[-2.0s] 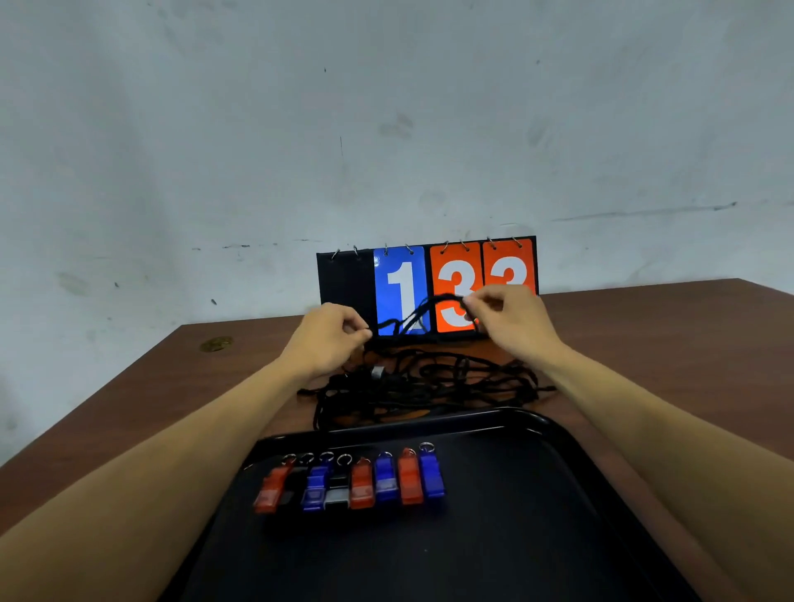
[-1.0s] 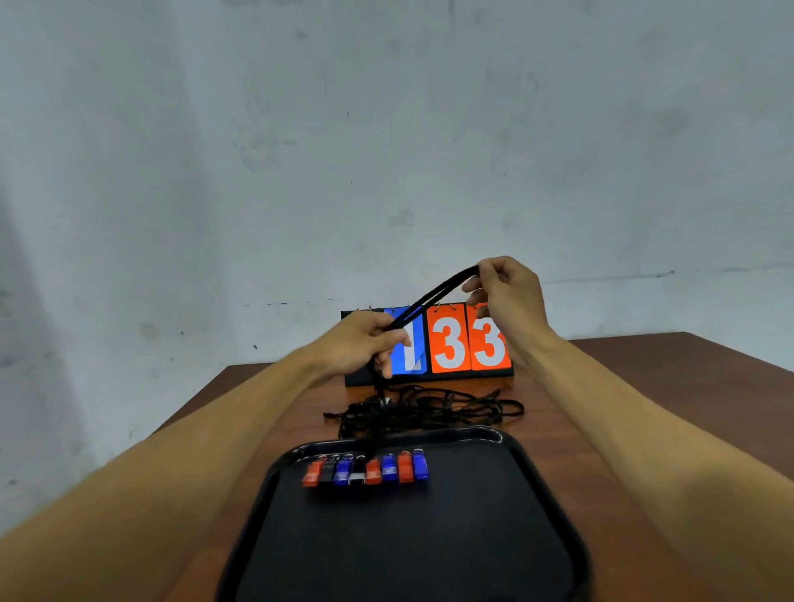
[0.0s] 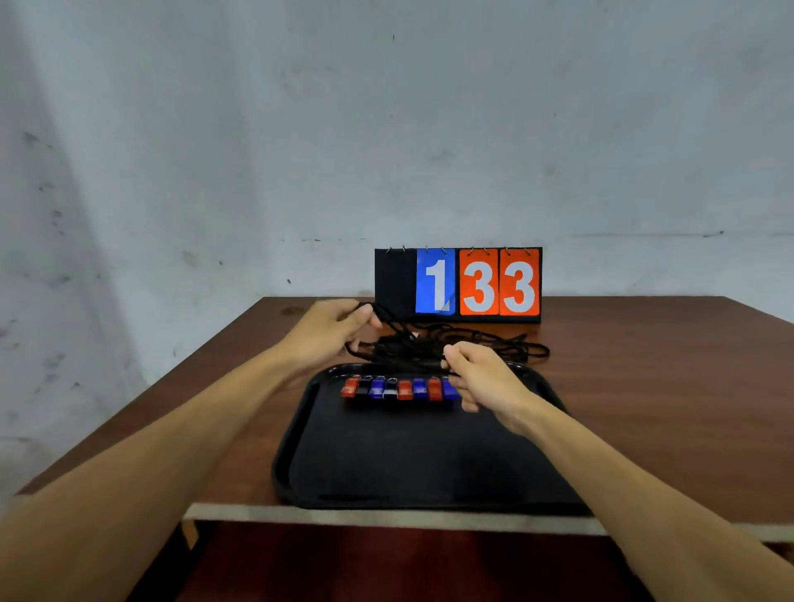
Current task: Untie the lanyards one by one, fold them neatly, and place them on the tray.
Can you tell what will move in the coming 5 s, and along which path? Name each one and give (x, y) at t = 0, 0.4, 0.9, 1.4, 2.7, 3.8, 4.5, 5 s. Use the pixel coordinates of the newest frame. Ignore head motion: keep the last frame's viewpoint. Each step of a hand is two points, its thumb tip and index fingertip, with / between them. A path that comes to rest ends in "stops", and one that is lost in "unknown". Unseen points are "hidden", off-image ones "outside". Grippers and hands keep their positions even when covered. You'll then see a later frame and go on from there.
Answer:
black lanyard: (403, 338) (404, 387) (398, 402) (393, 420) (400, 415) stops
black lanyard: hidden hidden hidden hidden hidden hidden (442, 289) (508, 237)
left hand: (369, 304)/(381, 325) (355, 383)/(362, 390) (347, 405)/(353, 395) (336, 423)/(340, 412) (328, 411)/(332, 372) (410, 331)/(425, 332) (419, 328)/(421, 301) (469, 325)/(461, 335)
right hand: (445, 347)/(441, 371) (455, 383)/(456, 402) (450, 397)/(449, 404) (448, 417)/(444, 414) (458, 390)/(466, 389) (461, 325)/(464, 334) (476, 269)/(475, 272) (527, 210)/(519, 213)

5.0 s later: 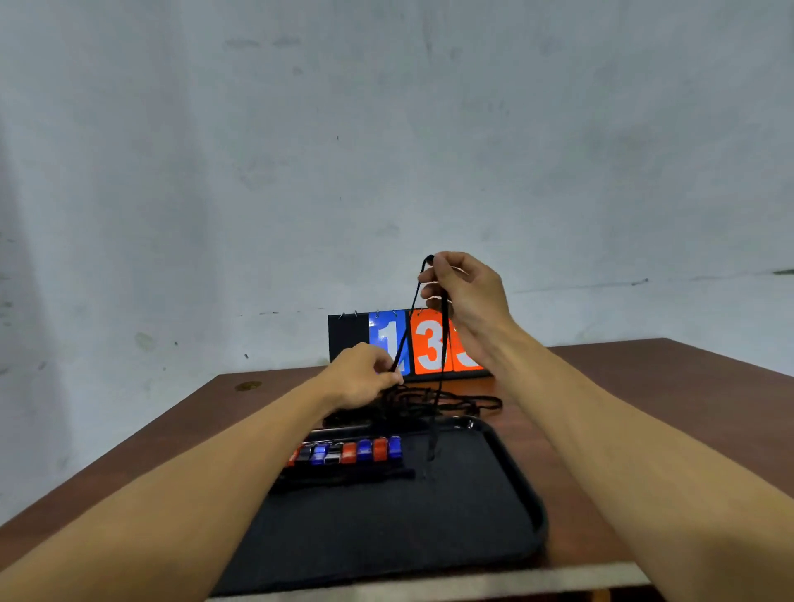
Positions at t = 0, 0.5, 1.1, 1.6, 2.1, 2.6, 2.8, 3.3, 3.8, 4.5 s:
black lanyard: (424, 285) (441, 351) (383, 383) (301, 447) (282, 531) (288, 539) (286, 536) (334, 447) (322, 468) (334, 488)
left hand: (402, 373)/(394, 384) (403, 315)/(407, 332) (338, 284)/(361, 296) (190, 348)/(210, 358) (205, 397)/(237, 397) (314, 428)/(316, 376) (315, 449)/(299, 381) (265, 448)/(280, 459) (259, 458)/(269, 462) (267, 487)/(270, 479)
right hand: (435, 260)/(428, 262) (461, 297)/(453, 305) (392, 359)/(358, 420) (369, 438)/(388, 476) (377, 440)/(384, 466) (297, 398)/(315, 459) (311, 405)/(331, 444) (388, 405)/(389, 434) (381, 478)/(378, 481) (401, 475)/(392, 466)

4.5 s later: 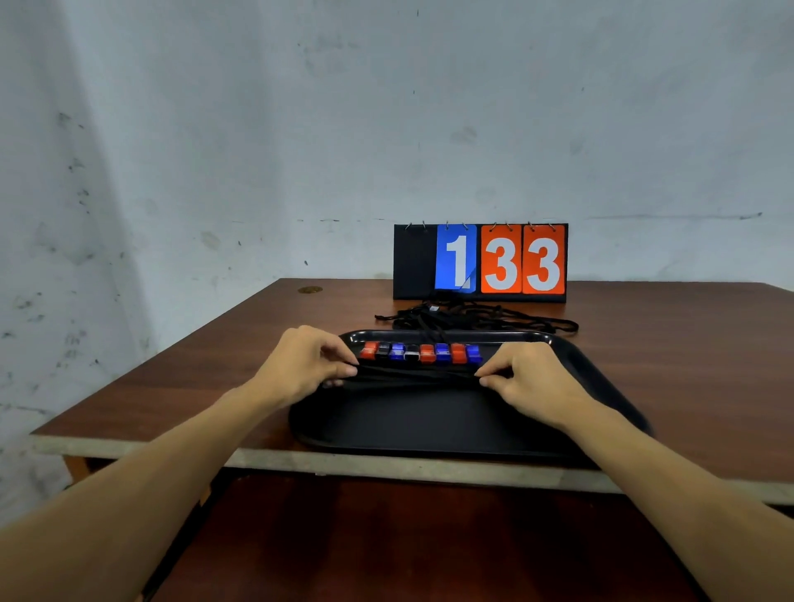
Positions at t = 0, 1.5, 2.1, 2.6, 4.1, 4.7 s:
black lanyard: hidden hidden hidden (428, 327) (458, 220) (458, 259)
left hand: (353, 372)/(358, 365) (363, 354)/(367, 329) (419, 312)/(454, 304) (419, 332)/(440, 327) (429, 167)/(434, 168) (407, 242)/(410, 243)
right hand: (482, 378)/(472, 369) (497, 353)/(493, 353) (490, 302)/(482, 299) (487, 306)/(479, 303) (466, 258)/(464, 263) (496, 255)/(484, 266)

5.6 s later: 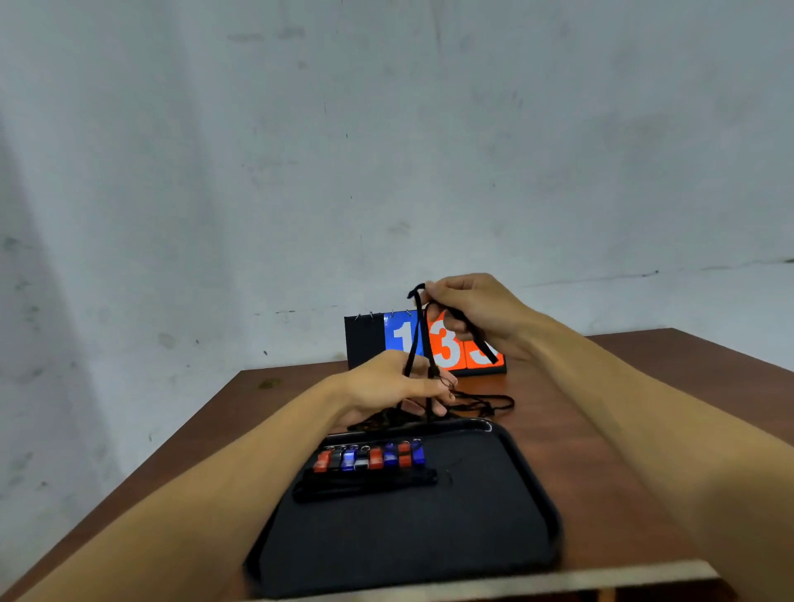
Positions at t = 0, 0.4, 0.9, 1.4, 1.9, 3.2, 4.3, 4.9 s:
black lanyard: (419, 329) (424, 350) (449, 375) (417, 362) (367, 416) (368, 423) (359, 499) (361, 495)
left hand: (446, 385)/(452, 385) (435, 397)/(430, 326) (428, 341)/(437, 344) (361, 277)/(380, 295) (279, 352)/(284, 354) (322, 448)/(327, 437) (301, 505)/(306, 502) (298, 497)/(305, 491)
right hand: (426, 284)/(419, 304) (450, 314)/(444, 334) (471, 375)/(474, 403) (416, 320)/(378, 367) (418, 413)/(420, 434) (412, 391)/(408, 408) (416, 492)/(411, 487) (419, 486)/(413, 481)

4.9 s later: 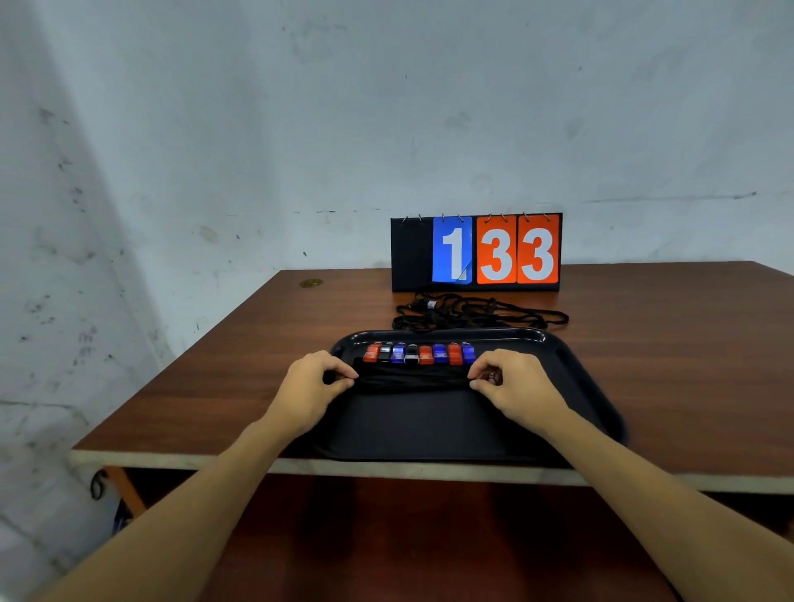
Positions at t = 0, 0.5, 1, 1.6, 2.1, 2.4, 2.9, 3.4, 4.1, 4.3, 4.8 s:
black lanyard: hidden hidden hidden (453, 307) (480, 250) (483, 247) (516, 249) (543, 277) (521, 263) (505, 254) (442, 302)
left hand: (351, 381)/(358, 376) (353, 352)/(357, 349) (428, 308)/(428, 312) (445, 306)/(445, 308) (478, 213)/(478, 220) (472, 206)/(476, 210) (497, 236)/(498, 214) (520, 259)/(534, 242) (504, 169)/(502, 179) (442, 157)/(452, 161) (392, 226)/(386, 238)
right hand: (471, 383)/(467, 378) (481, 363)/(475, 355) (489, 317)/(480, 309) (492, 306)/(482, 299) (489, 251)/(488, 240) (491, 251)/(488, 262) (516, 239)/(509, 251) (518, 241)/(513, 246) (519, 204)/(478, 245) (499, 231)/(486, 270) (509, 298)/(515, 325)

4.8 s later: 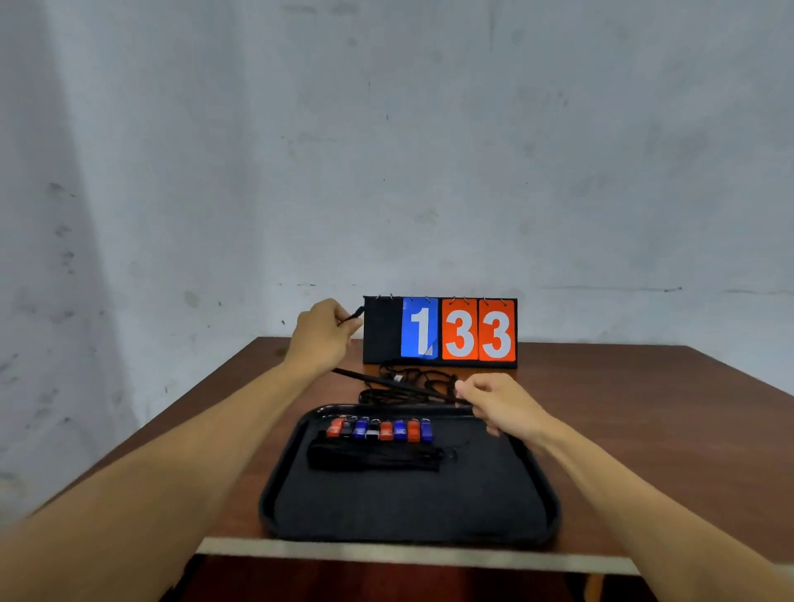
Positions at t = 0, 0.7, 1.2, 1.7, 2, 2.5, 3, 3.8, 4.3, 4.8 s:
black lanyard: (397, 385) (399, 395) (399, 394) (386, 407) (372, 442) (368, 472) (371, 469) (382, 473) stops
left hand: (356, 315)/(351, 325) (405, 388)/(398, 386) (388, 408)/(382, 418) (336, 399)/(340, 395) (322, 438)/(327, 437) (308, 471)/(314, 460) (312, 463)/(317, 458) (309, 440)/(314, 441) (368, 407)/(378, 409) (436, 381)/(448, 383)
right hand: (456, 383)/(461, 408) (399, 348)/(409, 397) (421, 358)/(426, 383) (431, 395)/(434, 413) (417, 439)/(425, 445) (426, 471)/(425, 468) (427, 469)/(423, 466) (431, 456)/(429, 457) (466, 420)/(458, 415) (508, 393)/(503, 390)

